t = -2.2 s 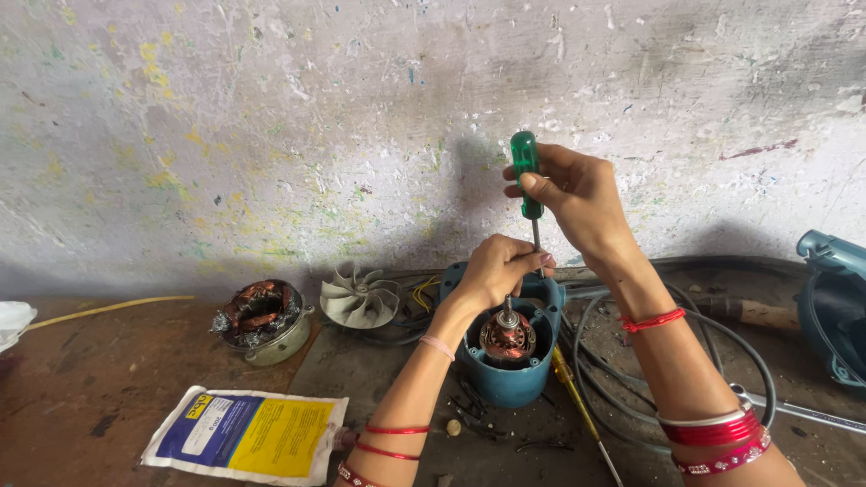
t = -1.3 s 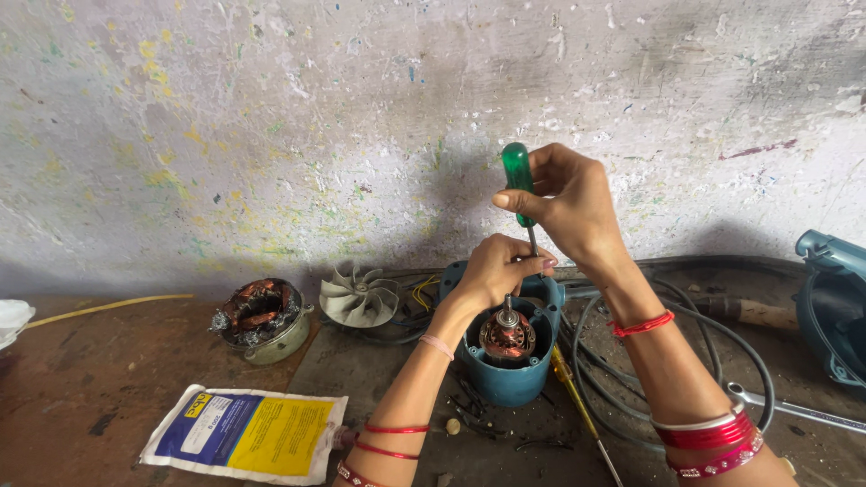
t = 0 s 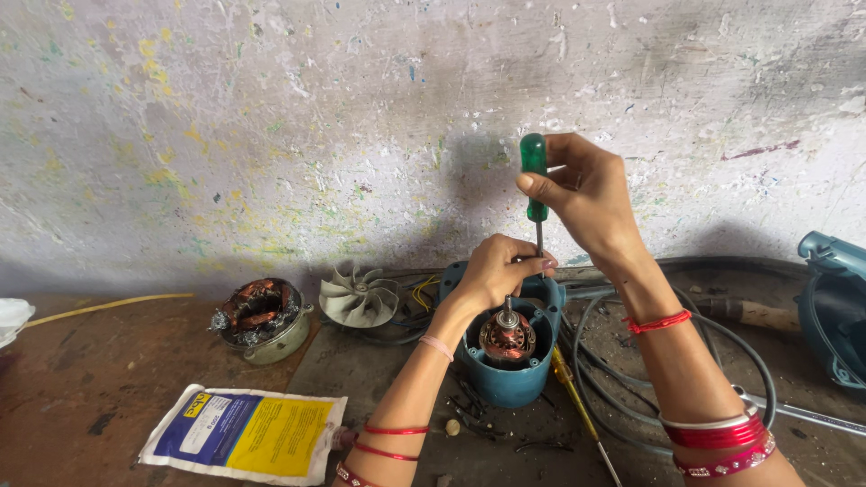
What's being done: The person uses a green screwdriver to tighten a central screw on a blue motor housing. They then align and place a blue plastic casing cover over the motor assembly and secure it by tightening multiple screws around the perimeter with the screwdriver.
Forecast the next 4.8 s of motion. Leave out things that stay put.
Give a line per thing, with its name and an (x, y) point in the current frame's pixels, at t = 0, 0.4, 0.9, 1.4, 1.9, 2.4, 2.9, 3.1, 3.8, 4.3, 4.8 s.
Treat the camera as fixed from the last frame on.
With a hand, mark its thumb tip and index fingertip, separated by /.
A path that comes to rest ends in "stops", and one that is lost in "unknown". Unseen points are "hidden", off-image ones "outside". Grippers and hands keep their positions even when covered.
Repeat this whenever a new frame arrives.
left hand: (547, 264)/(554, 263) (545, 266)/(552, 262) (545, 262)/(552, 260) (549, 259)/(551, 261) (549, 260)/(553, 261) (551, 260)/(546, 264) (552, 259)/(546, 268) (552, 260)/(546, 268) (548, 264)/(549, 265) (393, 375)/(400, 374) (364, 435)/(381, 415)
right hand: (520, 183)/(528, 155) (521, 181)/(529, 147) (522, 176)/(513, 159) (519, 173)/(509, 154) (520, 176)/(528, 155) (519, 182)/(528, 160) (523, 177)/(515, 142) (509, 192)/(519, 154) (509, 190)/(517, 150) (525, 174)/(532, 145) (526, 176)/(531, 147)

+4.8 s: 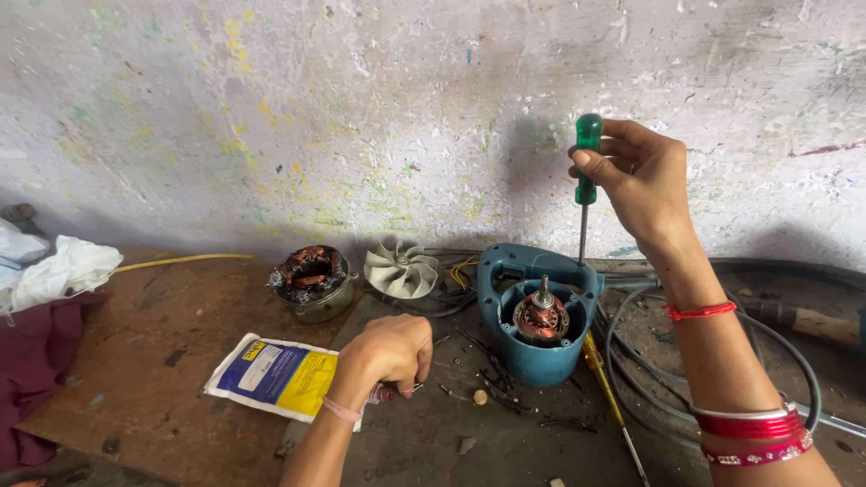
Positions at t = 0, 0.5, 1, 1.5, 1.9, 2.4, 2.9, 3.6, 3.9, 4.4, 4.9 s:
green-handled screwdriver: (585, 189) (586, 188) (591, 186) (597, 184) (597, 185) (597, 185) (615, 172) (600, 198) (600, 199) (601, 201) (604, 212)
small metal screw: (415, 388) hidden hidden hidden hidden hidden hidden (590, 289) (590, 289) (591, 290) hidden
left hand: (399, 393)/(415, 378) (414, 319)/(436, 316) (570, 263)/(581, 257) (586, 298)/(593, 290) (587, 298)/(595, 290) (585, 301)/(594, 290) (573, 290)/(579, 280) (593, 280)/(598, 274) (593, 279)/(597, 274) (593, 281)/(597, 275) (593, 290)/(595, 283)
right hand: (576, 158)/(585, 130) (580, 153)/(588, 126) (589, 150)/(596, 126) (593, 149)/(599, 126) (593, 149)/(600, 126) (595, 148)/(602, 125) (629, 130)/(630, 105) (606, 147)/(595, 112) (605, 148)/(595, 111) (603, 159)/(595, 114) (592, 187)/(605, 135)

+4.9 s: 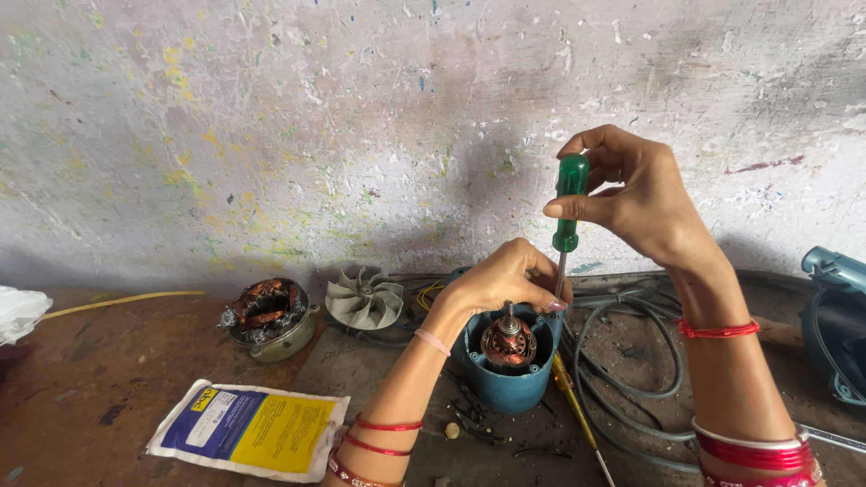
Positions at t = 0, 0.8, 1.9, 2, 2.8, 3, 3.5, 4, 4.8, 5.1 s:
green-handled screwdriver: (566, 235) (567, 231) (551, 240) (554, 240) (538, 238) (543, 244) (538, 242) (545, 239) (541, 231) (547, 237)
left hand: (560, 311)/(562, 303) (561, 306)/(567, 298) (564, 275)/(568, 267) (565, 276)/(570, 267) (555, 285)/(562, 278) (554, 289)/(563, 281) (554, 286)/(563, 280) (558, 287)/(568, 280) (559, 282)/(570, 278) (559, 289)/(570, 282)
right hand: (553, 211)/(561, 160) (573, 164)/(546, 145) (551, 179)/(527, 150) (545, 182)/(530, 150) (537, 182)/(510, 159) (543, 210)/(532, 173) (534, 226)/(522, 173) (542, 215)/(516, 173) (526, 196)/(517, 156) (544, 202)/(527, 167)

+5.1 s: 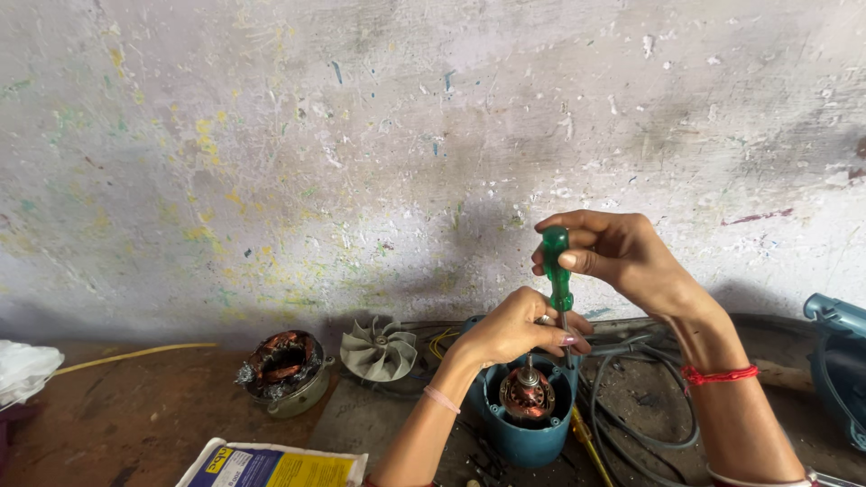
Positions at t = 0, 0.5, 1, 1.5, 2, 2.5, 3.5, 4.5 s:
left hand: (573, 341)/(583, 334) (575, 343)/(586, 340) (573, 341)/(585, 340) (573, 346)/(581, 344) (571, 344)/(581, 343) (569, 350)/(580, 348) (575, 344)/(582, 348) (577, 360)/(580, 357)
right hand: (558, 263)/(540, 229) (562, 272)/(535, 233) (561, 269)/(534, 229) (568, 270)/(558, 230) (562, 258)/(530, 229) (549, 262)/(536, 226) (573, 263)/(549, 222) (564, 269)/(539, 244)

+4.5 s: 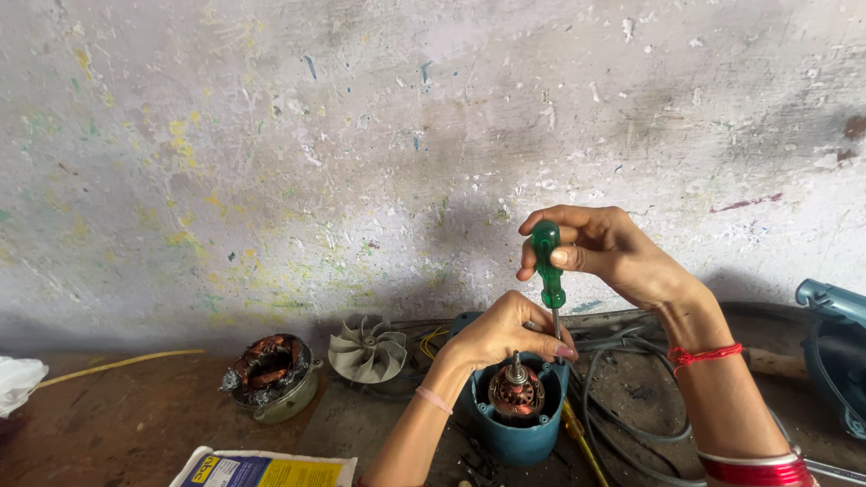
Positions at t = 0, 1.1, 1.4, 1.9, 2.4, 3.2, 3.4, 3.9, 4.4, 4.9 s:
green-handled screwdriver: (552, 291) (561, 286) (555, 282) (547, 278) (546, 290) (536, 283) (527, 288) (551, 285) (557, 290) (557, 288)
left hand: (566, 352)/(569, 349) (565, 347)/(576, 343) (565, 345)/(575, 343) (561, 347)/(573, 339) (561, 352)/(571, 345) (564, 347)/(573, 341) (561, 349)/(573, 341) (563, 338)/(569, 331) (568, 341)/(575, 336) (567, 337)/(577, 333)
right hand: (548, 260)/(523, 235) (561, 248)/(553, 215) (555, 241)/(520, 226) (537, 252)/(538, 221) (540, 253)/(523, 229) (516, 258)/(526, 220) (508, 255)/(496, 220) (552, 245)/(534, 213) (561, 255)/(537, 217) (548, 256)/(521, 209)

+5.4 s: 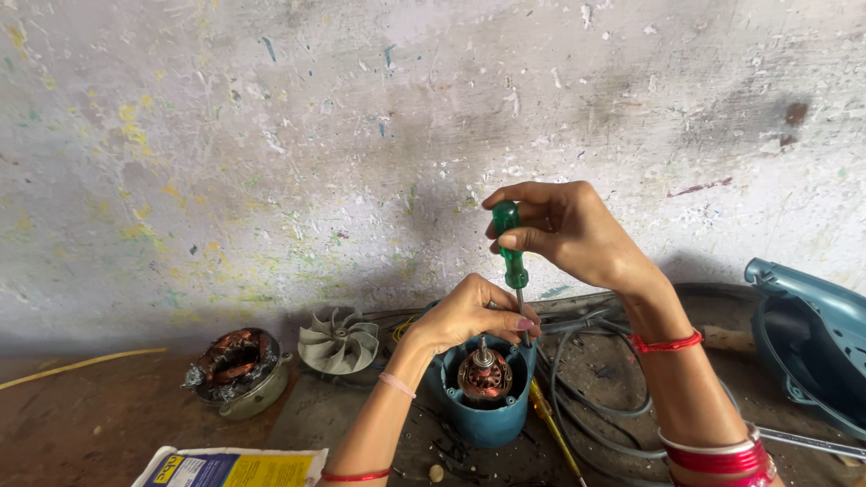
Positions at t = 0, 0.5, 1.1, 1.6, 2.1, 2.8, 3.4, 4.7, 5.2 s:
right hand: (504, 242)/(487, 205) (511, 234)/(481, 209) (483, 240)/(454, 205) (489, 247)/(465, 213) (480, 247)/(468, 206) (480, 229)/(479, 191) (502, 233)/(501, 196) (501, 238)/(476, 208) (514, 208)/(502, 181)

